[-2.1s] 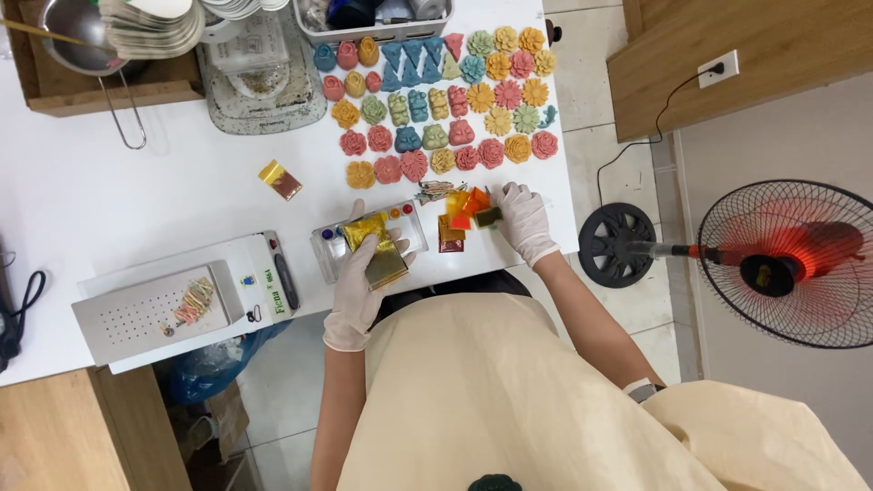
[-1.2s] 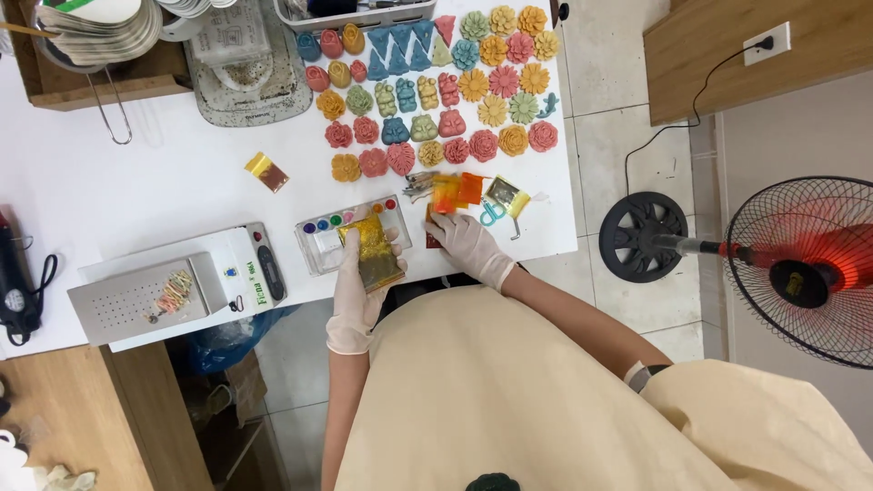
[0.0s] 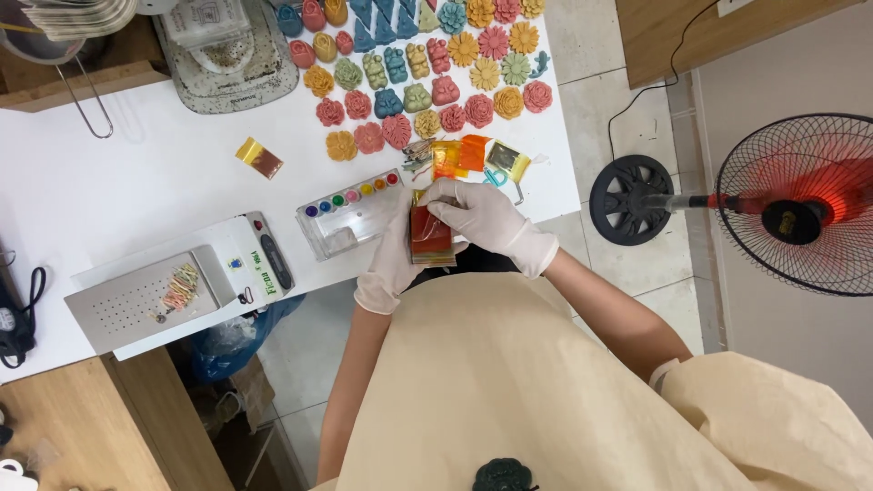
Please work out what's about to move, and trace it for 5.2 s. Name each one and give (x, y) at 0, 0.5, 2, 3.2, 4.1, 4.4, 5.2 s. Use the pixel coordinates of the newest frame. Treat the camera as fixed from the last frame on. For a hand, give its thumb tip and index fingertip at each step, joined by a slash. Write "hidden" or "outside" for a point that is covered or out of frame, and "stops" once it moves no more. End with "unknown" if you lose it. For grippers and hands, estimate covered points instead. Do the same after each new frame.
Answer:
stack of pigment packets: (431, 241) (402, 212) (407, 222) (395, 198) (386, 218) (392, 216) (400, 213)
dark red pigment packet: (430, 226) (427, 199) (404, 197) (394, 195) (388, 221) (391, 219) (399, 217)
orange pigment packet: (472, 151) (472, 151) (472, 151) (472, 151) (471, 144) (469, 153) (402, 194)
left hand: (414, 214)/(419, 185) (372, 186)/(406, 167) (381, 195)/(384, 164) (387, 176)/(416, 163) (364, 191)/(384, 177) (357, 185)/(382, 171) (372, 172)/(394, 155)
right hand: (434, 207)/(423, 204) (440, 196)/(435, 179) (424, 197)/(416, 173) (420, 250)/(404, 206) (490, 140)/(486, 117) (484, 144)/(484, 135) (430, 220)/(425, 206)

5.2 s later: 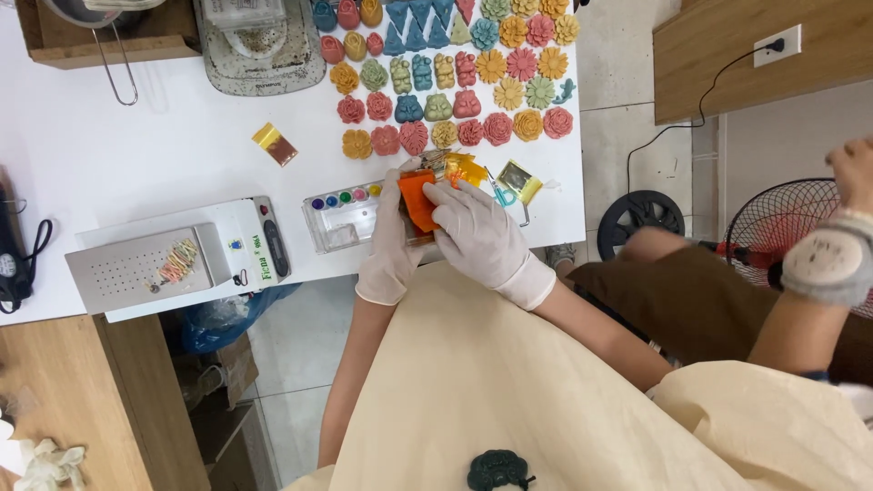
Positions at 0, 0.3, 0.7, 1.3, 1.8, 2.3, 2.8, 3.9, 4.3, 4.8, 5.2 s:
stack of pigment packets: (413, 218) (413, 218) (400, 214) (414, 223) (408, 233) (406, 229) (395, 226) (403, 220) (402, 224) (353, 220) (334, 230)
orange pigment packet: (419, 200) (427, 186) (448, 177) (414, 219) (408, 213) (408, 211) (406, 222) (394, 219) (394, 219) (354, 218) (336, 228)
left hand: (392, 175)/(415, 161) (397, 185)/(413, 177) (409, 219)/(403, 165) (377, 173)/(418, 163) (387, 184)/(412, 175) (369, 177)/(398, 166) (412, 210)/(402, 155) (361, 176)/(391, 167) (348, 179)/(393, 172) (344, 184)/(354, 175) (313, 198)/(319, 186)
right hand: (442, 229)/(440, 215) (454, 199)/(455, 184) (473, 166)/(475, 150) (422, 209)/(417, 188) (419, 199)/(412, 172) (423, 193)/(410, 174) (421, 202)/(402, 186) (403, 195)/(387, 175) (394, 197)/(388, 179) (384, 257)/(368, 234) (443, 233)/(436, 212)

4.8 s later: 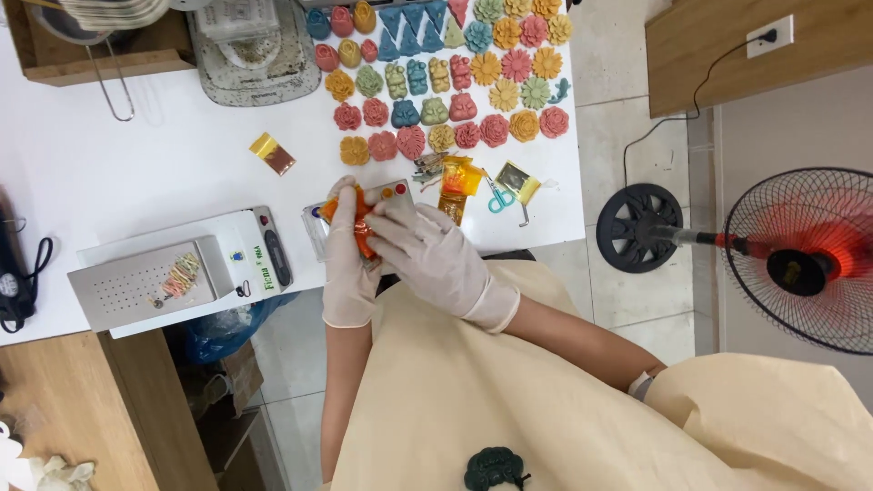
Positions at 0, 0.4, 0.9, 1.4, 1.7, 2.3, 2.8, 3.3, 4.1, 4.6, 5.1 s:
stack of pigment packets: (357, 226) (339, 237) (380, 240) (424, 242) (417, 237) (382, 229) (386, 232) (391, 223) (352, 226) (370, 234) (420, 225)
orange pigment packet: (359, 225) (340, 235) (380, 236) (423, 236) hidden hidden hidden hidden hidden hidden hidden
yellow pigment packet: (461, 175) (461, 175) (461, 179) (450, 168) (416, 228) (384, 227) (384, 228) hidden hidden hidden hidden
golden brown pigment packet: (452, 207) (452, 207) (452, 207) (452, 207) (452, 207) (452, 207) (450, 186) (383, 208) (355, 228) (371, 235) hidden
neon red-orange pigment packet: hidden hidden (458, 173) (458, 173) (458, 173) (458, 173) (458, 173) (458, 173) (458, 173) (455, 177) (432, 221)
left hand: (347, 190)/(357, 181) (317, 206)/(322, 193) (340, 201)/(374, 199) (390, 198)/(424, 201) (382, 195)/(421, 188) (369, 192)/(379, 189) (351, 189)/(376, 196) (358, 189)/(393, 189) (333, 189)/(346, 186) (353, 196)/(363, 189) (378, 181)/(414, 181)
right hand: (390, 262)/(374, 240) (447, 235)/(439, 214) (479, 178)/(485, 171) (472, 171)/(471, 148) (445, 250)/(428, 236) (488, 178)/(486, 165) (465, 193)/(472, 189) (415, 245)/(395, 216) (448, 224)/(439, 205) (471, 172)/(476, 166) (439, 202)/(438, 178)

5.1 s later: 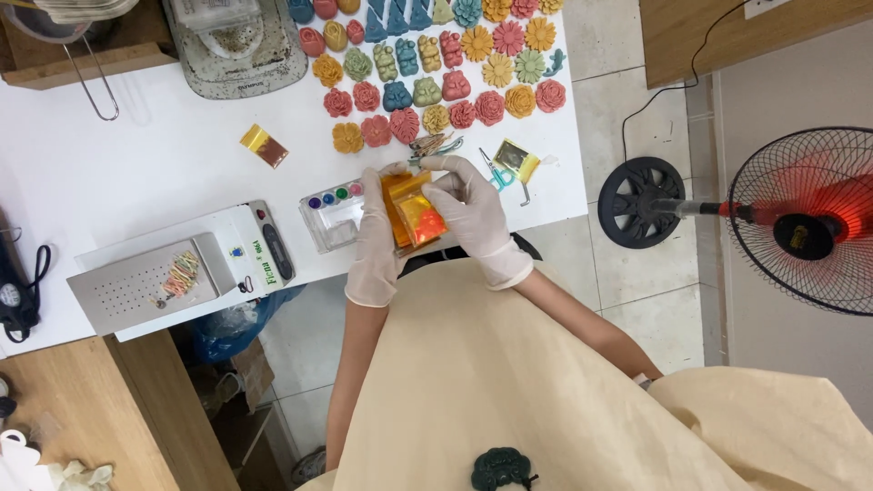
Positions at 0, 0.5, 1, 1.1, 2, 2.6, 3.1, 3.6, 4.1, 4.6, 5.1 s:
stack of pigment packets: (411, 215) (411, 212) (376, 218) (387, 219) (407, 210) (395, 229) (405, 237) (399, 209) (398, 226) (381, 252) (323, 276)
dark green pigment packet: (516, 161) (516, 161) (517, 157) (515, 156) (397, 192) (393, 215) hidden hidden hidden hidden hidden
neon red-orange pigment packet: (420, 211) (420, 217) (380, 222) (392, 224) hidden hidden hidden hidden hidden hidden hidden
left hand: (365, 174)/(402, 171) (406, 171)/(410, 160) (350, 179)/(362, 172) (356, 178)/(376, 177) (357, 181)/(391, 164) (371, 195)/(391, 191) (372, 217)/(375, 195) (360, 233)/(361, 221) (384, 224)/(382, 215) (364, 236)/(363, 232) (292, 268)/(305, 256)
right hand: (428, 192)/(426, 167) (418, 189)/(430, 156) (517, 166)/(529, 142) (513, 168)/(526, 147) (417, 196)/(418, 177) (406, 236)/(403, 219) (414, 245)/(413, 226) (408, 212)/(405, 204) (405, 228)/(399, 217) (386, 258)/(391, 245) (367, 197)/(360, 178)

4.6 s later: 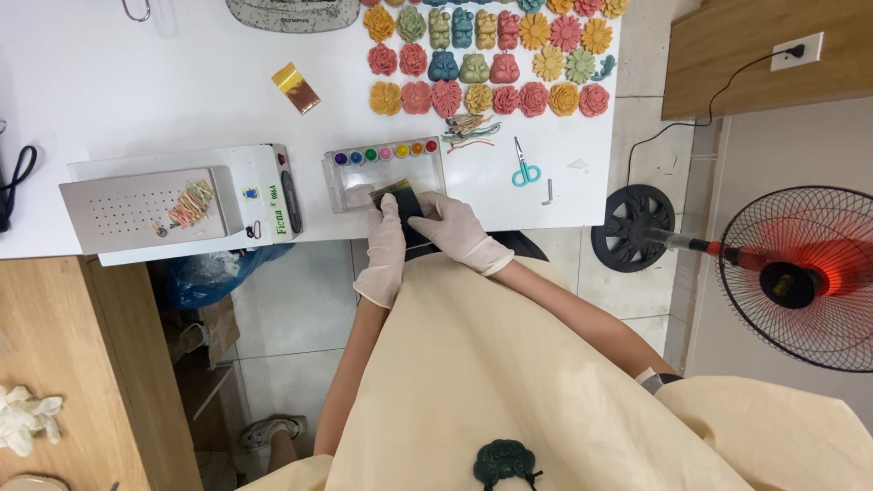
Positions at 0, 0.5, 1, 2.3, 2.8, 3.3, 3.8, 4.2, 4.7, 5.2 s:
stack of pigment packets: (404, 217) (342, 228) (336, 240) (425, 187) (427, 175) (431, 174) (424, 166) (426, 166) (422, 164) (427, 171)
yellow, orange and red dye bottles: (417, 147) (414, 150) (411, 154) (505, 173) stops
left hand: (389, 196)/(384, 194) (314, 212)/(325, 204) (304, 227)/(313, 220) (413, 165)/(399, 168) (417, 154)/(399, 153) (421, 165)/(411, 157) (416, 166)/(403, 158) (407, 179)/(391, 164) (419, 200)/(404, 166) (420, 191)/(409, 159)
right hand: (413, 222)/(418, 210) (405, 157)/(404, 134) (397, 161)/(406, 146) (495, 184)/(509, 172) (497, 194)/(516, 159) (459, 218)/(451, 197) (450, 207)/(442, 183) (450, 211)/(440, 187) (445, 210)/(439, 190) (435, 218)/(450, 202)

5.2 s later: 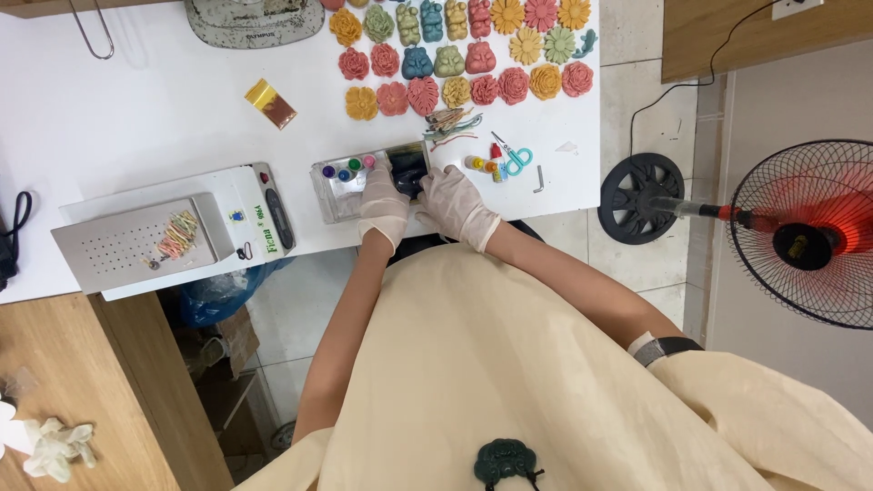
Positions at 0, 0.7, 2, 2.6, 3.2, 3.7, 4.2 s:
stack of pigment packets: (408, 172) (408, 179) (418, 189) (418, 186) stops
left hand: (404, 193)/(389, 162) (407, 199)/(397, 158) (397, 190)/(398, 165) (398, 203)/(397, 157) (402, 196)/(390, 178) (406, 193)/(398, 177) (410, 186)/(402, 174)
right hand: (421, 219)/(435, 201) (423, 192)/(412, 159) (429, 193)/(409, 165) (435, 196)/(417, 165) (427, 188)/(421, 183) (443, 202)/(441, 166) (441, 200)/(435, 166)

